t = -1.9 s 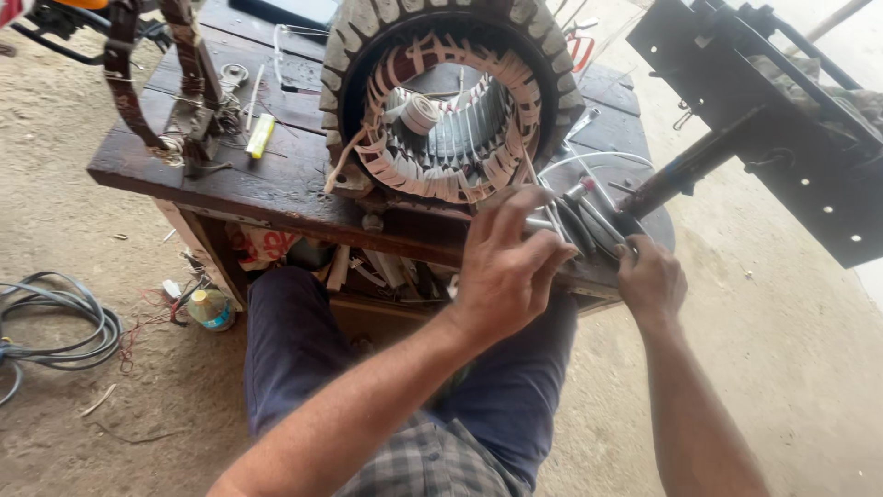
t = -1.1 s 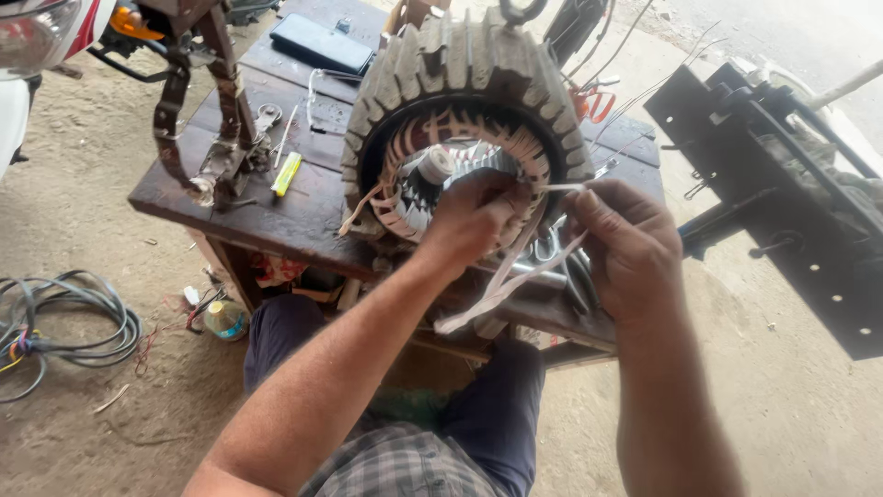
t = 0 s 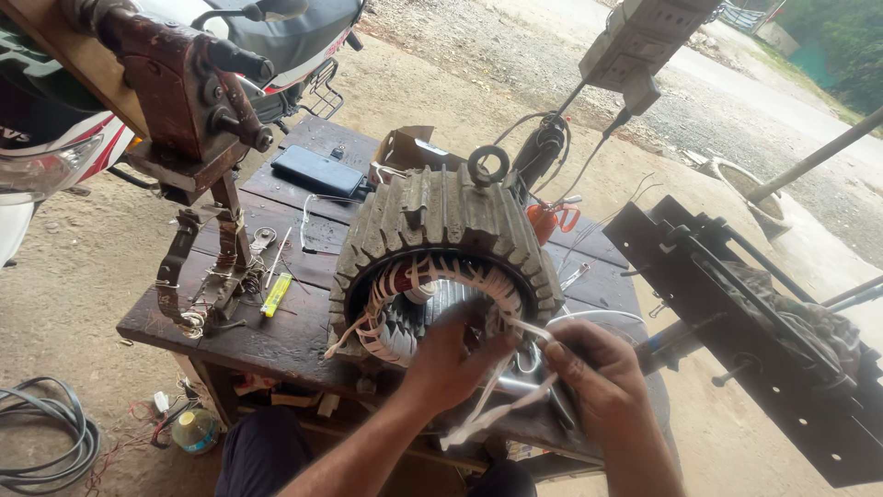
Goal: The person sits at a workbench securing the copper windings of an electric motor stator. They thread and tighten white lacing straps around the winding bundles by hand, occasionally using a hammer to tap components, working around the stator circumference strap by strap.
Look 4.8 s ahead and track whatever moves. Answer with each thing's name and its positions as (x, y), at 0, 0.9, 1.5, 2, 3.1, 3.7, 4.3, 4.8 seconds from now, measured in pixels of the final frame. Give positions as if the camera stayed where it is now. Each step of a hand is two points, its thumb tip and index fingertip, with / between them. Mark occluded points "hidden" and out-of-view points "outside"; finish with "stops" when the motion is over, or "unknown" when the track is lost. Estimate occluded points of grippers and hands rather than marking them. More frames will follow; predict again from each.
white lacing strap: (499, 387) (406, 380) (448, 348) (458, 350) (479, 349) (470, 349) (463, 359) (480, 358)
left hand: (510, 341)/(496, 329) (261, 467)/(304, 489) (407, 399)/(405, 384) (548, 368)/(553, 365) (567, 373)/(564, 368) (578, 366)/(580, 365) (596, 350)/(602, 357) (594, 375)/(601, 366)
right hand: (556, 351)/(545, 344) (553, 380)/(545, 377) (534, 417)/(537, 405) (567, 420)/(555, 412) (620, 381)/(623, 351) (599, 382)/(611, 353) (623, 383)/(615, 354) (642, 377)/(632, 353)

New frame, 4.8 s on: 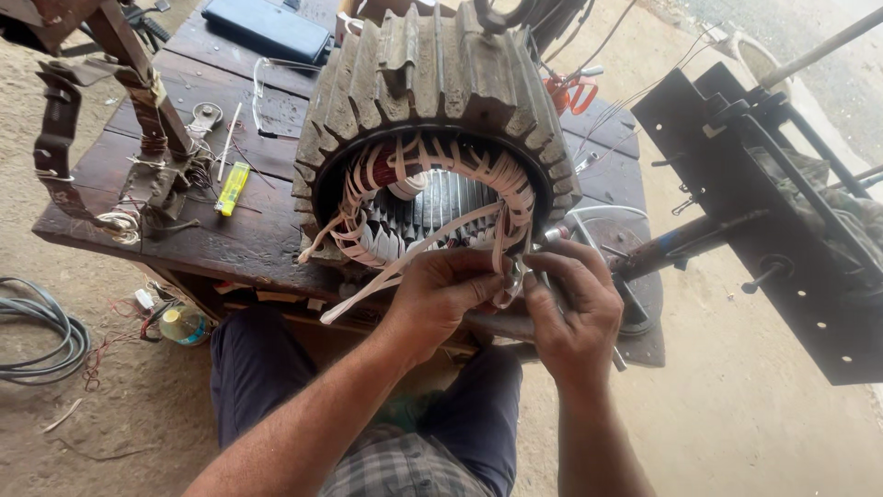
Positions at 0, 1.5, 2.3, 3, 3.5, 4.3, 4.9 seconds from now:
small metal hammer with red tip: (593, 312) (593, 312) (593, 312) (593, 312) (593, 312) (593, 312) (606, 291)
white lacing strap: (403, 265) (425, 260) (529, 235) (506, 292) (500, 293) (504, 299) (542, 314)
left hand: (501, 278)/(510, 270) (515, 262)/(520, 259) (497, 246)/(499, 237) (500, 269)/(486, 273) (467, 382)/(454, 379) (478, 393)/(471, 378) (511, 331)/(502, 343)
right hand: (535, 280)/(532, 260) (550, 269)/(538, 267) (554, 260)/(559, 250) (576, 256)/(581, 238) (544, 231)/(574, 216) (473, 320)/(486, 331) (599, 300)/(614, 295)

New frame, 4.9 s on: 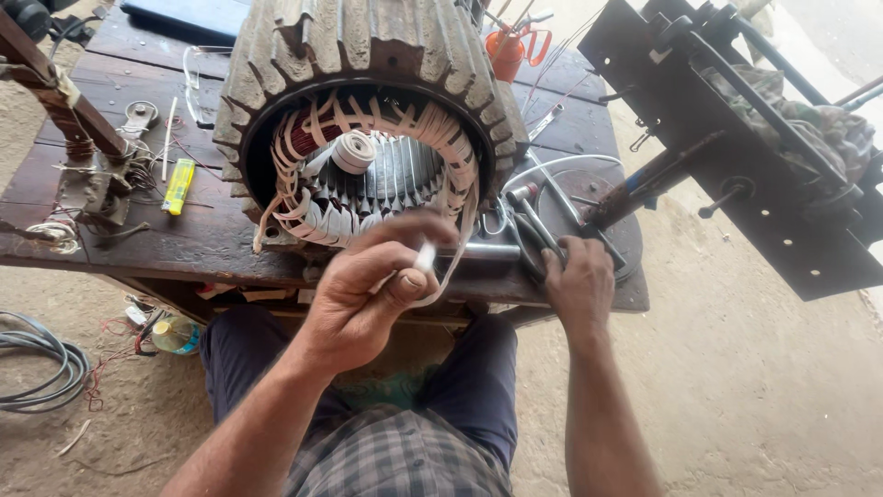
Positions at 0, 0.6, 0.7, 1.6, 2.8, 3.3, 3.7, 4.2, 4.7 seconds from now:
small metal hammer with red tip: (545, 240) (539, 233) (502, 230) (534, 257) (536, 237) (427, 261) (374, 266) (393, 217) (402, 283)
white lacing strap: (453, 262) (456, 268) (456, 265) (442, 275) (395, 289) (387, 302) (371, 302) (369, 299) (375, 304)
left hand: (422, 281)/(422, 295) (436, 282)/(434, 310) (435, 283)/(433, 312) (413, 283)/(420, 311) (358, 219)/(379, 272) (533, 296)/(522, 295) (499, 307)/(505, 300) (506, 309)/(494, 308) (518, 297)/(507, 304)
right hand: (546, 251)/(561, 244) (521, 278)/(495, 289) (486, 271)/(464, 288) (511, 281)/(492, 289) (566, 260)/(566, 256) (502, 282)/(499, 249) (461, 281)/(464, 250) (471, 255)/(473, 223) (491, 292)/(487, 254)

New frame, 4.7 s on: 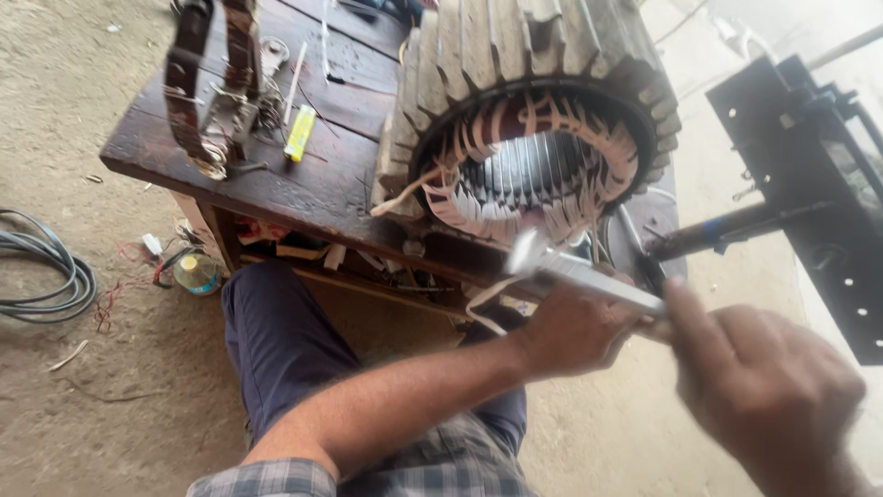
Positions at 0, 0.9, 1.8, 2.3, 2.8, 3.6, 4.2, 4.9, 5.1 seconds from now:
small metal hammer with red tip: (607, 287) (645, 254) (752, 255) stops
white lacing strap: (490, 293) (589, 270) (585, 274) (575, 288) (589, 302) (590, 292) (542, 233) (590, 237) (607, 234)
left hand: (642, 315)/(626, 320) (647, 359)/(619, 357) (602, 185)/(589, 180) (599, 204)/(588, 201) (625, 216)/(593, 198) (591, 201)/(566, 172) (410, 292)/(441, 322) (569, 225)/(564, 195) (596, 199)/(590, 169)
right hand: (665, 310)/(673, 277) (655, 267)/(663, 265) (667, 244)/(634, 253) (660, 238)/(628, 242) (668, 238)/(639, 231) (682, 243)/(653, 234) (683, 252)/(660, 242) (617, 270)/(613, 253) (629, 277)/(629, 260)

